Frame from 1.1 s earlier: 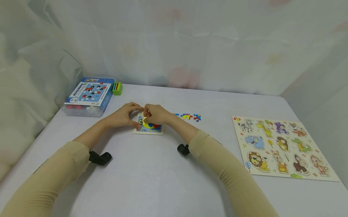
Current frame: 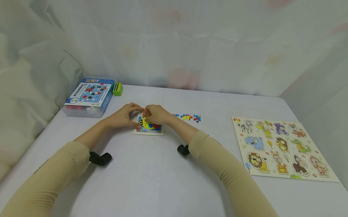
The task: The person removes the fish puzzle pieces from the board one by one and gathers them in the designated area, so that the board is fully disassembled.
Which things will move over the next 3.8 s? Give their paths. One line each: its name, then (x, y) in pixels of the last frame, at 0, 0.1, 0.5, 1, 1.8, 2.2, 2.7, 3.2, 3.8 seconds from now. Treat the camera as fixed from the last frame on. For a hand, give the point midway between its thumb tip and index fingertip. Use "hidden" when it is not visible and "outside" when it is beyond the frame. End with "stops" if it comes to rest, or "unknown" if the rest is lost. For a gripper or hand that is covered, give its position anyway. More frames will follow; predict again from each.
blue and yellow fish-eye puzzle piece: (142, 121) (142, 121) (142, 120) (143, 120) (152, 114) (161, 115) (170, 119) (175, 124) (175, 125)
right hand: (140, 119) (140, 119) (140, 119) (140, 118) (150, 113) (159, 114) (168, 117) (173, 122) (174, 123)

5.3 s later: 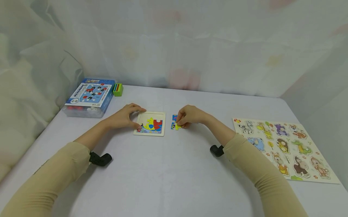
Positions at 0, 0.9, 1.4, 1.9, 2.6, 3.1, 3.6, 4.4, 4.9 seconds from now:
left hand: (139, 119) (147, 120) stops
right hand: (174, 124) (155, 121) (147, 122) (146, 123) (146, 124) (146, 123) (145, 123) (146, 123) (145, 120)

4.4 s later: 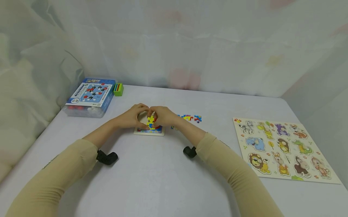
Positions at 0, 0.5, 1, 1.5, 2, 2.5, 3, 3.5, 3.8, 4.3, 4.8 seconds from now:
yellow fish-body puzzle piece: (151, 121) (151, 121) (150, 119) (161, 116) (175, 116) (185, 119) (189, 123) (187, 125) stops
right hand: (146, 123) (145, 119) (146, 118) (156, 114) (171, 113) (181, 117) (185, 121) (183, 123) stops

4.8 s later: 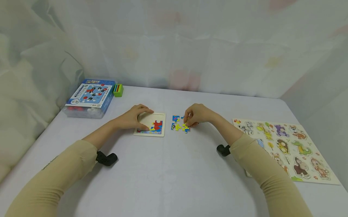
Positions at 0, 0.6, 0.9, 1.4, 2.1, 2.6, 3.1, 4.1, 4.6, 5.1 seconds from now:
right hand: (182, 125) (180, 121) (172, 120) (158, 120) (153, 123) (153, 123) (153, 124) (154, 122) stops

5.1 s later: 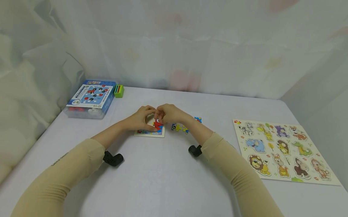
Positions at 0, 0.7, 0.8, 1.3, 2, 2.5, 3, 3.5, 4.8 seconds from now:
red fish-tail puzzle piece: (158, 124) (167, 119) (171, 118) (184, 118) (195, 123) (199, 127) (198, 128) (198, 128) hidden
right hand: (155, 121) (164, 116) (167, 115) (180, 116) (192, 120) (195, 124) (195, 125) (195, 125) (153, 122)

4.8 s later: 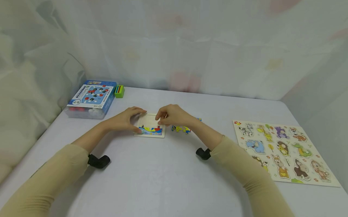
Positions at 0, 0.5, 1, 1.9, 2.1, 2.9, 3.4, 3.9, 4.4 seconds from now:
blue corner puzzle piece: (142, 130) (142, 130) (142, 130) (142, 130) (142, 130) (142, 130) (141, 128) (141, 128) (143, 123)
right hand: (154, 123) (145, 123) (139, 125) (140, 129) (140, 129) (139, 129) (138, 126) (138, 125) (140, 120)

